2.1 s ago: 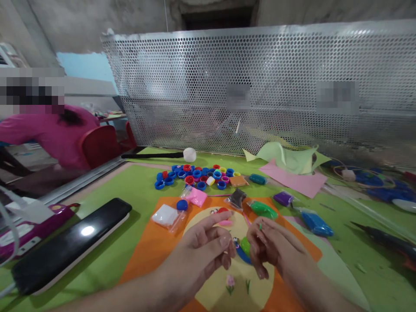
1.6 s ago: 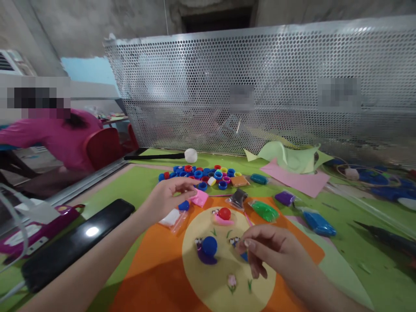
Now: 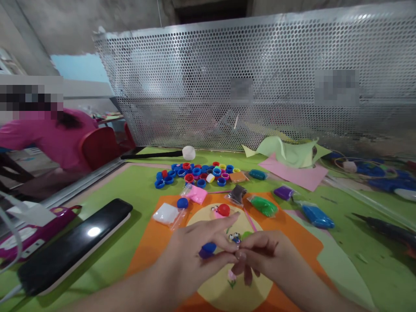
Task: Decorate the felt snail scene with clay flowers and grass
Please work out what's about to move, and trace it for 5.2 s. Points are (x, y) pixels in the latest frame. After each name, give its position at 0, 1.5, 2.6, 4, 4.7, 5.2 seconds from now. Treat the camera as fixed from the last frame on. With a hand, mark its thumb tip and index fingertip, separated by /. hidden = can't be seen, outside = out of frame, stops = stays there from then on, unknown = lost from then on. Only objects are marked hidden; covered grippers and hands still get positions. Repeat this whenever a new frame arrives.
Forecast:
left hand: (235, 255)/(241, 219) (236, 244)/(235, 210) (242, 269)/(253, 233) (240, 277)/(246, 224) (253, 297)/(256, 230) outside/(263, 235)
right hand: (232, 251)/(235, 267) (234, 243)/(216, 247) (238, 259)/(243, 265) (243, 263)/(254, 271) (248, 272)/(250, 267) (237, 277)/(248, 283)

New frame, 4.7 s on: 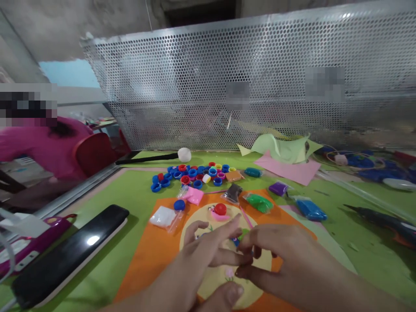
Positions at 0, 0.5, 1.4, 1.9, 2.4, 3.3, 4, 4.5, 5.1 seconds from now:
green clay grass blade: hidden hidden hidden hidden (233, 242) (232, 250) (231, 243) (221, 225) hidden
left hand: (244, 290)/(246, 226) (255, 305)/(254, 230) (240, 238)/(241, 211) (226, 226)/(223, 211) (237, 253)/(227, 212) (235, 258)/(224, 208) (238, 267)/(226, 211) (202, 240)/(209, 239) (204, 238)/(218, 244)
right hand: (243, 267)/(244, 263) (232, 273)/(244, 278) (237, 247)/(242, 252) (233, 236)/(240, 246) (232, 245)/(239, 258) (232, 242)/(226, 246) (236, 234)/(231, 242) (226, 222)/(224, 227) (225, 222)/(224, 228)

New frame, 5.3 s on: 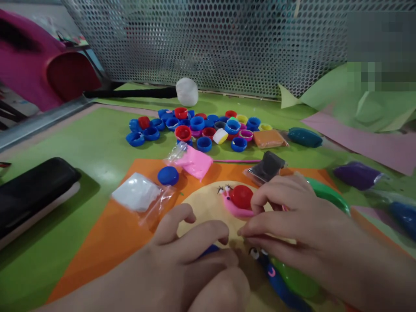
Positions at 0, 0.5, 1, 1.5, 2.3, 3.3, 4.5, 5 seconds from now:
left hand: (208, 276)/(232, 288) (211, 277)/(233, 288) (211, 283)/(227, 286) (224, 309)/(223, 276) (222, 299)/(231, 282) (230, 296)/(236, 279) (168, 194)/(176, 185) (159, 195)/(199, 182)
right hand: (251, 231)/(250, 242) (250, 229)/(248, 240) (263, 232)/(248, 241) (273, 236)/(236, 218) (269, 229)/(236, 219) (274, 235)/(235, 222) (289, 253)/(234, 237) (304, 254)/(250, 242)

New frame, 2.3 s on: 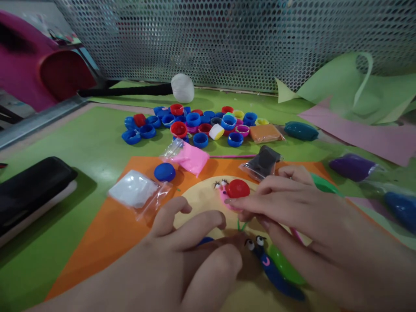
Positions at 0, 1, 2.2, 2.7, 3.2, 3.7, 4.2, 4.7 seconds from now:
left hand: (217, 288)/(225, 272) (223, 285)/(230, 268) (164, 190)/(171, 181) (154, 191)/(194, 177) (161, 195)/(200, 160) unknown
right hand: (262, 221)/(230, 212) (267, 226)/(229, 215) (280, 243)/(227, 228) (293, 243)/(241, 232) (279, 241)/(241, 212) unknown

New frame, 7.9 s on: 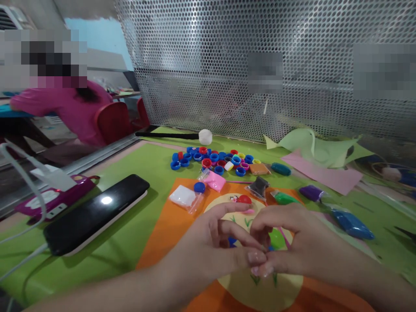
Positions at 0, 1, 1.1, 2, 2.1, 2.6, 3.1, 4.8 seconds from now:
green clay grass blade: hidden (270, 249) (267, 247) (264, 232) (261, 223) (250, 222) (251, 228) (254, 222)
left hand: (264, 255)/(251, 209) (260, 246)/(249, 207) (257, 242)/(249, 207) (238, 205)/(240, 201) (230, 195)/(233, 192) (235, 213)/(240, 200) (240, 222)/(244, 192) (245, 202)/(250, 196)
right hand: (249, 270)/(261, 257) (261, 281)/(266, 257) (272, 255)/(266, 256) (264, 218)/(270, 240) (265, 212)/(265, 227) (260, 217)/(250, 220) (256, 222)/(258, 232) (265, 219)/(252, 214)

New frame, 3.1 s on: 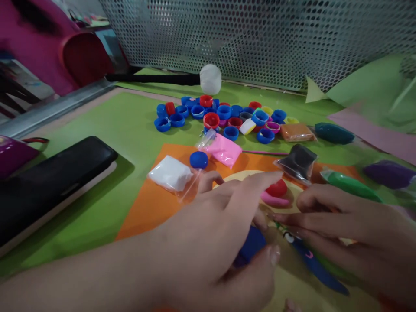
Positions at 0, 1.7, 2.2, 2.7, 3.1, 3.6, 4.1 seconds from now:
green clay grass blade: (276, 224) (284, 217) (287, 217) (286, 217) hidden hidden hidden
right hand: (296, 227)/(294, 240) (313, 222)/(288, 211) (316, 220)/(290, 213) (315, 219)/(294, 218) (315, 218)/(295, 217) (319, 219)/(299, 216) (330, 219)/(298, 209)

